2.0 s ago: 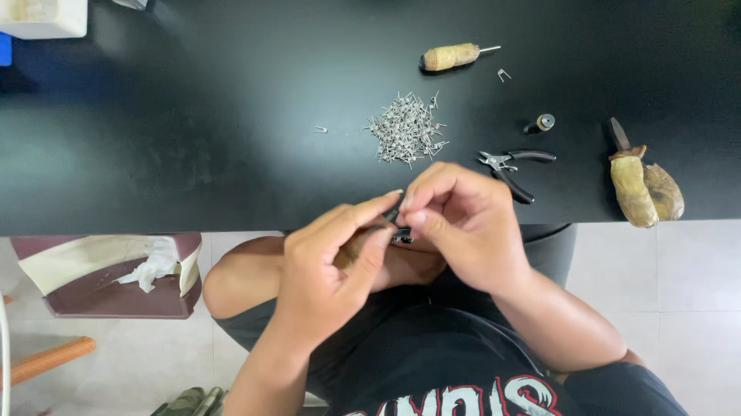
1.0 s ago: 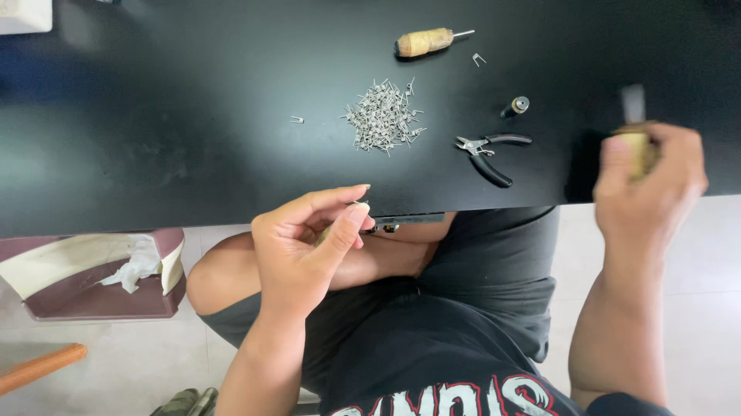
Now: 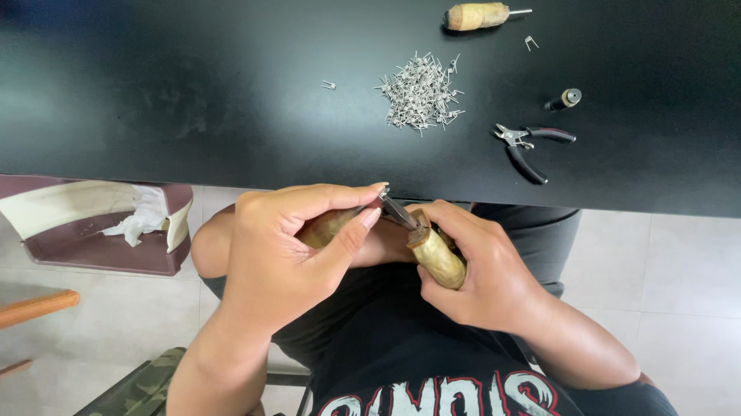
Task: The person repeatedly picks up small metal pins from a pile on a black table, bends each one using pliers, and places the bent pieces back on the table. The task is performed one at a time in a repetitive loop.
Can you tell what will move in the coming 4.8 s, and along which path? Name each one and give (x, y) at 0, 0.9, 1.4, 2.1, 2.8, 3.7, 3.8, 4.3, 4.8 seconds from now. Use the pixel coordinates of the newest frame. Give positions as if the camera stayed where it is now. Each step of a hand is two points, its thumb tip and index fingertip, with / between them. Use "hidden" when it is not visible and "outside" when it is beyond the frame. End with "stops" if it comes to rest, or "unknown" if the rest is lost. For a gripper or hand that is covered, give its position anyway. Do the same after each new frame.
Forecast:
pliers with yellow taped handles: (428, 245) (432, 261) (427, 261) (429, 253) (464, 283) (475, 324) (476, 325) (486, 349) (487, 252)
rod tool with yellow taped handle: (331, 224) (343, 223) (340, 232) (336, 244) (362, 280) (373, 336) (375, 336) (377, 347) (330, 226)
small two-legged metal coil pin: (384, 191) (387, 203) (374, 216) (382, 213) (370, 285) (403, 360) (405, 364) (410, 396) (384, 210)
left hand: (374, 212)/(380, 193) (365, 205)/(379, 186) (337, 211)/(364, 195) (370, 232)/(370, 206) (338, 264)/(365, 274) (396, 365)/(406, 332) (402, 369)/(411, 343) (409, 390)/(405, 381) (377, 209)/(373, 214)
right hand: (430, 265)/(402, 219) (433, 299)/(401, 266) (430, 294)/(396, 269) (431, 281)/(392, 237) (463, 276)/(440, 228) (461, 319)/(444, 276) (469, 297)/(445, 280) (467, 334)/(450, 301) (474, 267)/(458, 218)

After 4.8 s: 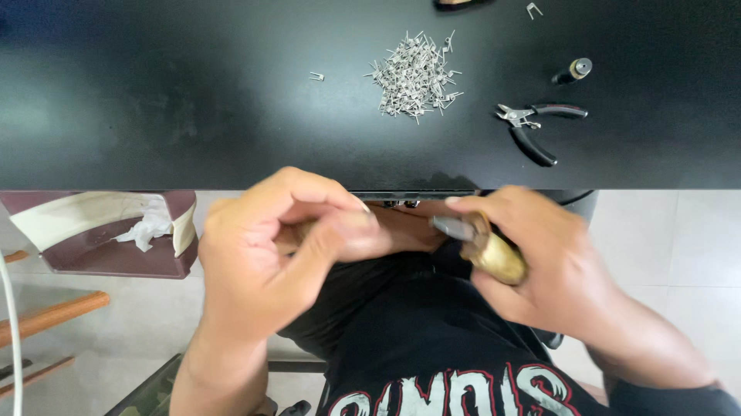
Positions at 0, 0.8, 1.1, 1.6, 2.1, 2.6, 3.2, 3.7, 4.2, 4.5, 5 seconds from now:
pliers with yellow taped handles: (486, 245) (426, 234) (425, 236) (422, 237) (426, 246) (424, 257) (431, 272) (456, 304) (445, 287) (439, 294) (439, 286)
rod tool with yellow taped handle: (310, 231) (321, 219) (320, 221) (313, 221) (303, 224) (305, 225) (313, 250) (332, 323) (324, 277) (333, 279) (325, 265)
small two-legged metal coil pin: (367, 210) (382, 182) (383, 186) (379, 188) (379, 197) (378, 203) (380, 222) (403, 295) (408, 248) (414, 254) (412, 237)
left hand: (359, 211)/(356, 216) (369, 199)/(376, 177) (370, 202)/(377, 181) (364, 199)/(374, 183) (365, 195)/(370, 201) (366, 198)/(370, 207) (362, 215)/(363, 227) (387, 305)/(392, 289) (385, 244)/(383, 260) (398, 247)/(394, 267) (396, 239)/(386, 256)
right hand: (475, 260)/(455, 210) (430, 251)/(395, 210) (428, 257)/(395, 212) (425, 257)/(390, 217) (423, 269)/(404, 245) (420, 286)/(381, 245) (426, 301)/(386, 260) (445, 313)/(401, 290) (441, 298)/(411, 254) (424, 308)/(411, 283) (432, 296)/(414, 260)

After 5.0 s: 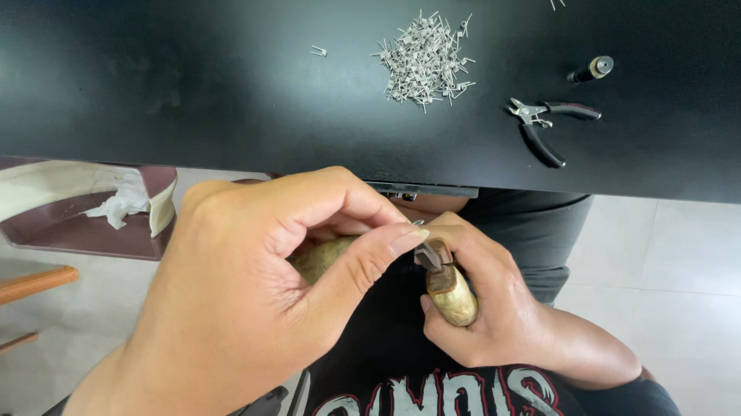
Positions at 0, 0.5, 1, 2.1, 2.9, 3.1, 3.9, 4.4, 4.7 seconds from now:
pliers with yellow taped handles: (445, 283) (440, 280) (559, 230) (712, 139) stops
small black-handled wire cutters: (545, 122) (545, 122) (545, 122) (526, 212) (462, 239) (462, 239) (441, 218) (568, 106) (561, 105)
rod tool with yellow taped handle: (326, 257) (331, 257) (331, 224) (405, 231) (400, 234) (404, 233) hidden hidden hidden
small two-legged metal coil pin: (419, 229) (416, 232) (405, 220) (447, 212) (440, 218) (441, 219) (420, 190) (358, 127) (358, 129)
left hand: (410, 231)/(395, 249) (401, 234)/(388, 247) (395, 203)/(388, 242) (447, 220)/(440, 213) (431, 224)/(432, 212) (435, 224)/(439, 212) (416, 195)/(413, 192) (353, 119)/(352, 121) (342, 111)/(347, 116)
right hand: (431, 292)/(416, 253) (435, 294)/(410, 242) (524, 243)/(555, 204) (555, 241)/(454, 203) (483, 267)/(408, 161) (481, 268)/(415, 171) (459, 238)/(407, 154) (553, 98)/(570, 82) (539, 101)/(549, 87)

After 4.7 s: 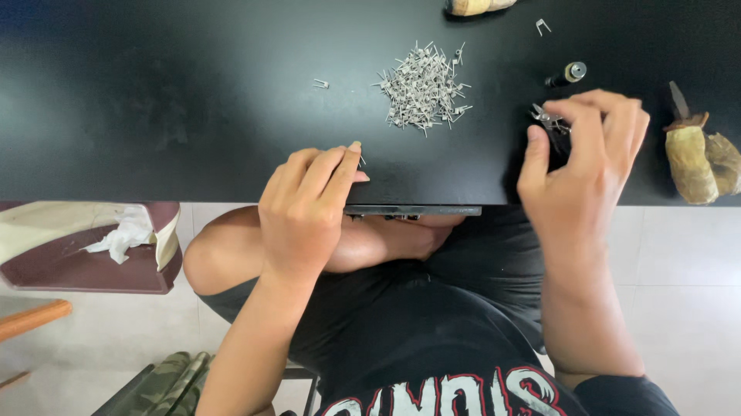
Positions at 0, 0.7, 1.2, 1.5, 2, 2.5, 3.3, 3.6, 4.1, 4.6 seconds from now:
pliers with yellow taped handles: (696, 154) (696, 154) (696, 154) (696, 154) (696, 154) (696, 154) (696, 154) (696, 154) (511, 266) (447, 262)
rod tool with yellow taped handle: hidden hidden (214, 123) (215, 119) (216, 122) (269, 192) (417, 268) (357, 242) (372, 233) (356, 259)
small two-legged metal coil pin: (361, 159) hidden hidden hidden (287, 81) stops
small two-legged metal coil pin: (457, 54) (457, 54) (457, 54) (457, 54) (457, 54) (446, 46) (463, 236) (402, 205) (410, 199) (406, 214)
left hand: (347, 146)/(353, 151) (247, 122)/(270, 108) (215, 119)/(262, 120) (220, 119)/(263, 123) (206, 126)/(261, 117) (259, 146)/(298, 146) (469, 265)/(468, 231) (395, 218)/(396, 199) (413, 225)/(413, 199) (406, 251)/(405, 218)
right hand: (534, 129)/(543, 116) (353, 154)/(355, 151) (351, 156)/(358, 151) (346, 155)/(355, 152) (462, 61)/(447, 42) (463, 50)/(445, 41) (461, 244)/(491, 210) (651, 150)/(730, 118) (472, 311)/(467, 240) (449, 281)/(418, 239)

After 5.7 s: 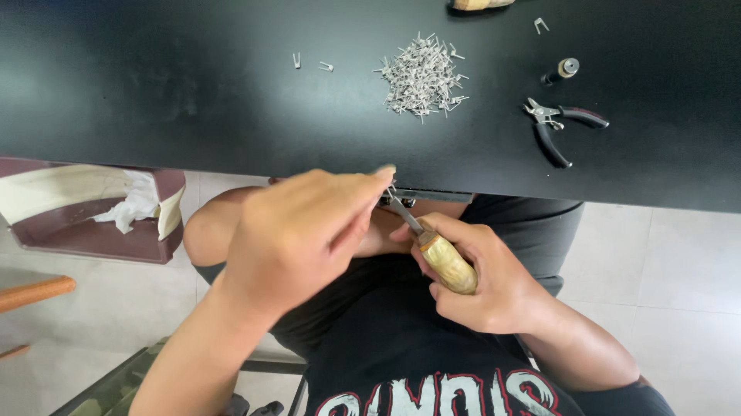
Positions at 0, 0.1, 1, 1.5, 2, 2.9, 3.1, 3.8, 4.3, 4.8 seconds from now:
pliers with yellow taped handles: (440, 254) (443, 258) (427, 251) (458, 243) (476, 295) (486, 334) (486, 345) (438, 240) (424, 241) (423, 241)
rod tool with yellow taped handle: hidden hidden (324, 238) (322, 230) (337, 262) (370, 333) (368, 336) (333, 196) (327, 212) (322, 215)
small two-legged metal coil pin: (390, 192) (389, 199) (377, 212) (374, 211) (376, 314) (407, 380) (405, 389) (379, 172) (381, 184) (379, 188)
left hand: (364, 187)/(386, 179) (342, 193)/(380, 179) (365, 223)/(378, 203) (361, 221)/(357, 202) (369, 300)/(368, 304) (407, 375)/(401, 361) (404, 378)/(400, 372) (376, 193)/(371, 176) (375, 195)/(379, 178) (374, 199)/(381, 184)
right hand: (439, 287)/(398, 246) (441, 295)/(398, 257) (434, 276)/(391, 248) (434, 250)/(423, 206) (465, 296)/(442, 240) (462, 318)/(444, 287) (469, 330)/(445, 297) (412, 266)/(416, 212) (425, 253)/(395, 212) (422, 253)/(391, 213)

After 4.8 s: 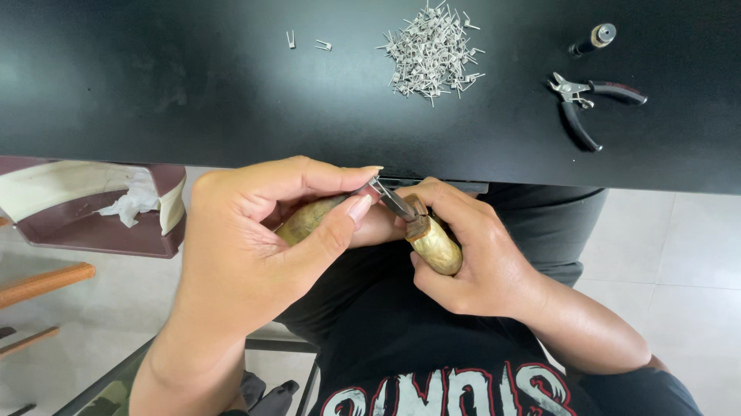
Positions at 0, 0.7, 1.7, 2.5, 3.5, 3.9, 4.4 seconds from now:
pliers with yellow taped handles: (427, 237) (430, 257) (443, 287) (451, 294) (442, 290) (428, 279) (475, 221)
rod tool with yellow taped handle: (310, 220) (303, 223) hidden (323, 285) (320, 261) (326, 234) hidden
small two-legged metal coil pin: (376, 184) (378, 199) (382, 233) (402, 258) (409, 238) (396, 224) (358, 136)
left hand: (368, 201)/(376, 182) (367, 196)/(374, 201) (353, 234)/(366, 229) (396, 248)/(386, 262) (385, 235)/(381, 251) (386, 214)/(381, 236) (350, 130)/(352, 126)
right hand: (427, 250)/(391, 209) (417, 281)/(400, 260) (435, 311)/(390, 271) (433, 303)/(412, 257) (427, 306)/(411, 259) (422, 294)/(397, 241) (429, 220)/(454, 208)

